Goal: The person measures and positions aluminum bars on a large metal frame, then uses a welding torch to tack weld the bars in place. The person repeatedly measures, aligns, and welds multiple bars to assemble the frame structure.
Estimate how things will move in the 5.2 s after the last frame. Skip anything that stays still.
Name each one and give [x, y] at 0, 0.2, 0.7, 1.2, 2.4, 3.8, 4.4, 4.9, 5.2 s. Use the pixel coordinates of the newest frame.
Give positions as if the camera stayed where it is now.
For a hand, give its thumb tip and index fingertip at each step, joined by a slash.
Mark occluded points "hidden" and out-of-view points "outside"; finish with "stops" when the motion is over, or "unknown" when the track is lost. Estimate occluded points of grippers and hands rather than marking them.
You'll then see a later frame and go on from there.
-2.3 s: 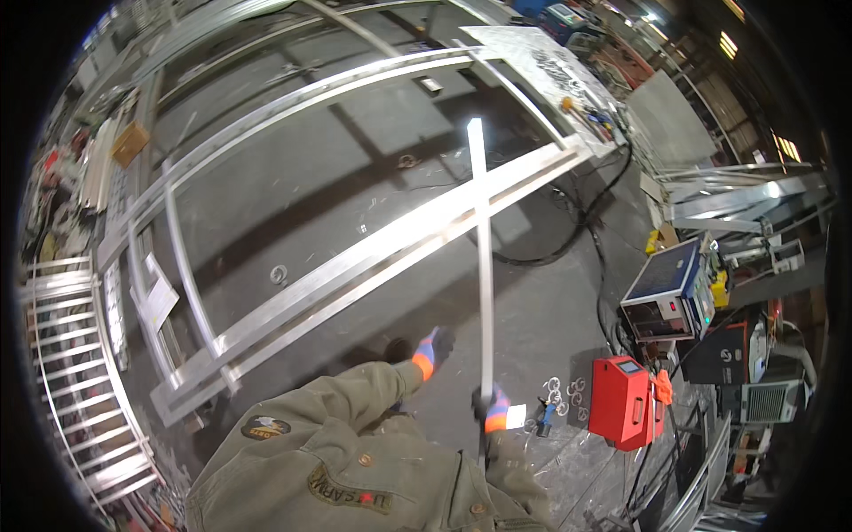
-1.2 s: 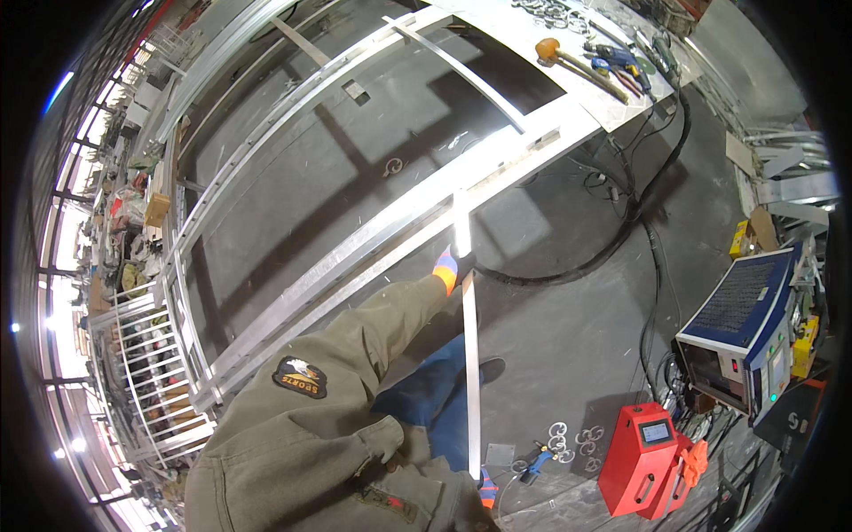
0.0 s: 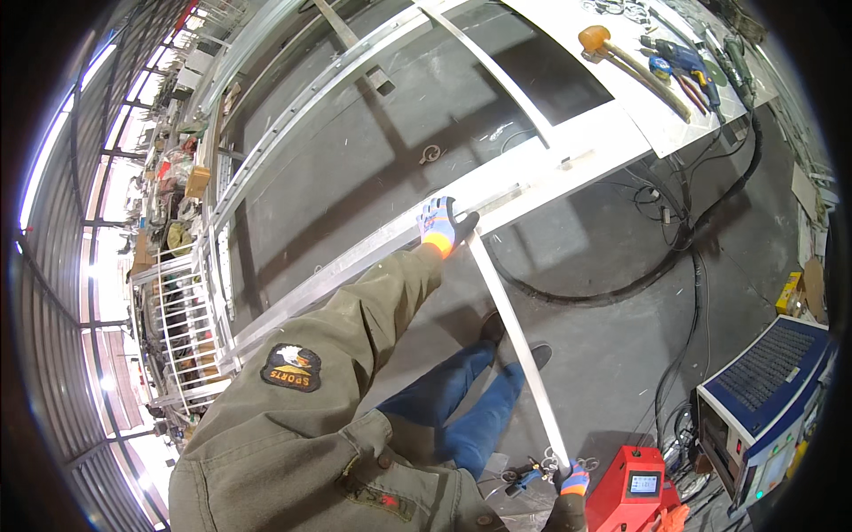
aluminum square bar: [518, 340] [510, 338] [455, 192] [454, 168] [444, 148] [449, 146] stops
left hand: [472, 219]/[453, 201] [471, 214]/[450, 188] [475, 214]/[464, 196] [480, 215]/[471, 197] [484, 230]/[481, 213] stops
right hand: [556, 470]/[561, 466] [543, 466]/[554, 456] [521, 340]/[531, 319] [533, 354]/[540, 344] [501, 297]/[514, 298] stops

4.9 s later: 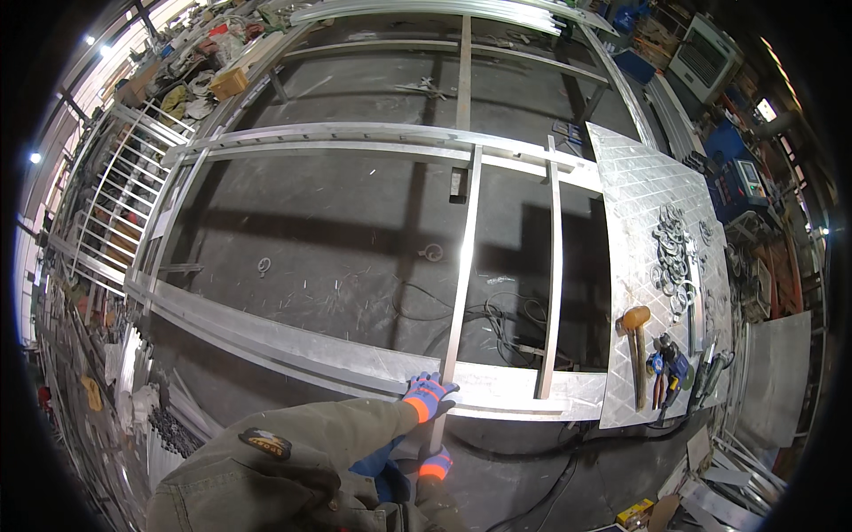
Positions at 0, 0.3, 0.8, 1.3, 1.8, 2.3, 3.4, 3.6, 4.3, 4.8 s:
aluminum square bar: [462, 287] [464, 289] [465, 287] [462, 286] [473, 285] [473, 285] [488, 267] [489, 261] [458, 286] [448, 293]
left hand: [452, 405]/[456, 386] [452, 404]/[456, 387] [451, 405]/[455, 386] [452, 405]/[456, 386] [453, 406]/[458, 388] [443, 409]/[463, 405] [454, 423]/[462, 420] [451, 427]/[464, 425] [425, 403]/[453, 389] [426, 395]/[450, 380]
right hand: [426, 442]/[430, 445] [425, 443]/[430, 446] [423, 441]/[429, 443] [425, 443]/[432, 445] [453, 426]/[468, 422] [474, 195]/[494, 188] [481, 175]/[499, 169] [489, 173]/[494, 169] [447, 491]/[450, 490] [437, 426]/[431, 421]

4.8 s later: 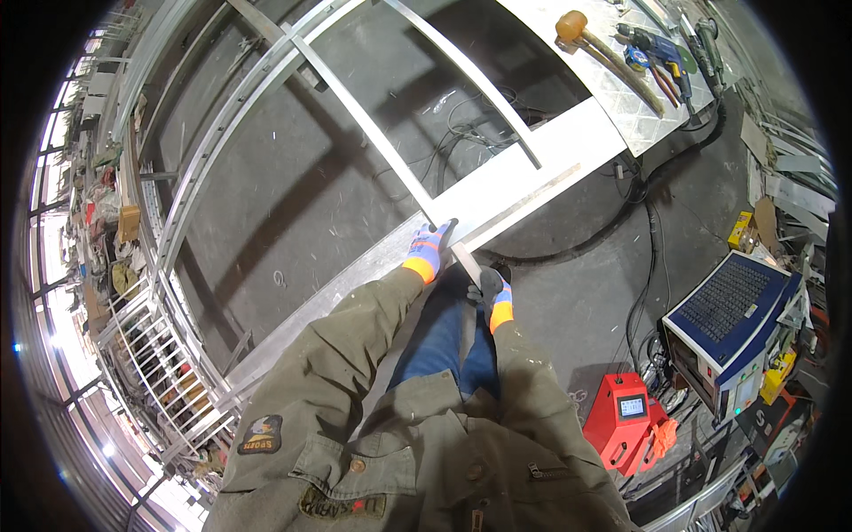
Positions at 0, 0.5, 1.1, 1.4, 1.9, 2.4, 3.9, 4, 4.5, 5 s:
aluminum square bar: [390, 153] [366, 149] stops
blue tape measure: [636, 59] [636, 59] [634, 61] [637, 76] [530, 349] [522, 364] [525, 326] stops
left hand: [446, 251]/[453, 220] [447, 256]/[449, 224] [447, 270]/[434, 246] [500, 301]/[497, 295] [518, 340]/[515, 344] [451, 252]/[447, 232] [472, 282]/[441, 225] [472, 281]/[441, 225] [473, 284]/[444, 231] [474, 281]/[444, 233]
right hand: [484, 269]/[478, 268] [489, 275]/[491, 277] [631, 68]/[637, 51] [625, 92]/[628, 81] [517, 347]/[515, 338] [516, 347]/[512, 348] [528, 331]/[523, 320] [528, 331]/[523, 320] [528, 329]/[523, 321] [522, 321]/[525, 324]

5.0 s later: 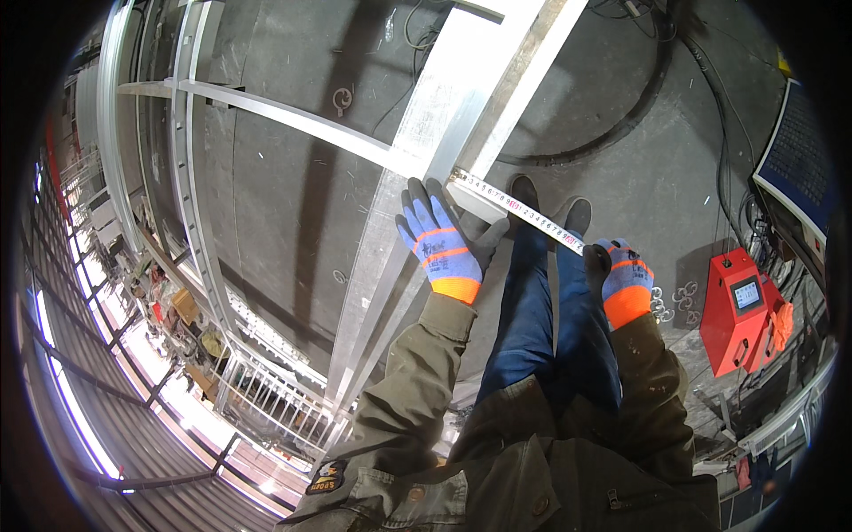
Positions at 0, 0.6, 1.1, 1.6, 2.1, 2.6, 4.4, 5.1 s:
left hand: [502, 225]/[427, 182] [445, 188]/[417, 154] [446, 188]/[419, 155] [426, 177]/[416, 154] [408, 179]/[411, 152] [407, 185]/[424, 159] [425, 183]/[398, 147] [432, 183]/[391, 129]
right hand: [592, 251]/[598, 251] [588, 256]/[596, 256] [595, 262]/[594, 249] [600, 264]/[596, 252] [597, 274]/[597, 260] [594, 270]/[596, 260] stops

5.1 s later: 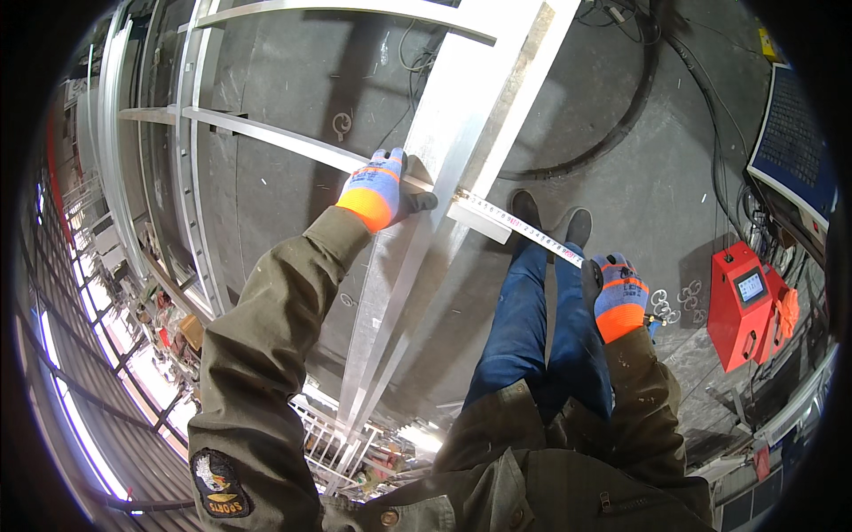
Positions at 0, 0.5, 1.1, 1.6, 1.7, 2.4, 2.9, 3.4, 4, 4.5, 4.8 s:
blue tape measure: [595, 271] [599, 292] outside outside outside outside outside outside hidden hidden hidden
welding torch: hidden hidden hidden hidden hidden hidden hidden [734, 493] [501, 320] stops
left hand: [436, 204]/[394, 153] [427, 205]/[401, 162] [443, 223]/[412, 182] [445, 247]/[412, 212] [441, 252]/[406, 213] [440, 230]/[412, 199] [434, 205]/[412, 170] [431, 182]/[405, 144] [427, 190]/[392, 155] [440, 197]/[399, 156] [441, 198]/[401, 157]
right hand: [601, 273]/[594, 259] [613, 276]/[597, 270] outside unknown

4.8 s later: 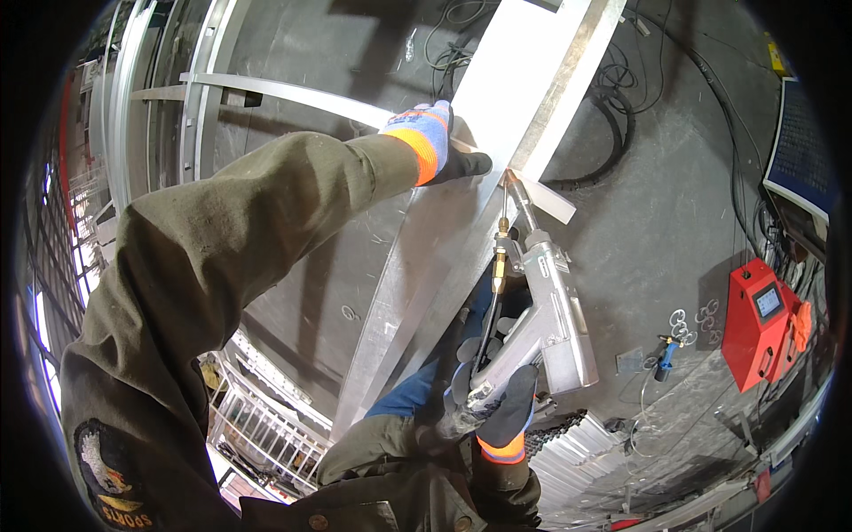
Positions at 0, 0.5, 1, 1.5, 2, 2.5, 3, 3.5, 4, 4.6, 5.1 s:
welding torch: [552, 310] [550, 312] [545, 316] [536, 322] [558, 318] [554, 307] [547, 312] [537, 317] [665, 398] [756, 117] [723, 83]
left hand: [484, 168]/[437, 125] [438, 140]/[433, 126] [444, 144]/[432, 125] [431, 136]/[433, 122] [473, 164]/[430, 130] [475, 166]/[430, 125] [423, 142]/[423, 121] [415, 134]/[421, 122] [462, 169]/[443, 112] [764, 246]/[742, 184] [751, 135]/[722, 110]
right hand: [533, 371]/[503, 325] [525, 367]/[504, 327] [513, 373]/[499, 336] [510, 377]/[492, 341] [549, 376]/[508, 325] [539, 364]/[505, 325] [527, 371]/[497, 334] [524, 376]/[490, 354] [606, 433]/[592, 379] [797, 174]/[774, 157] outside

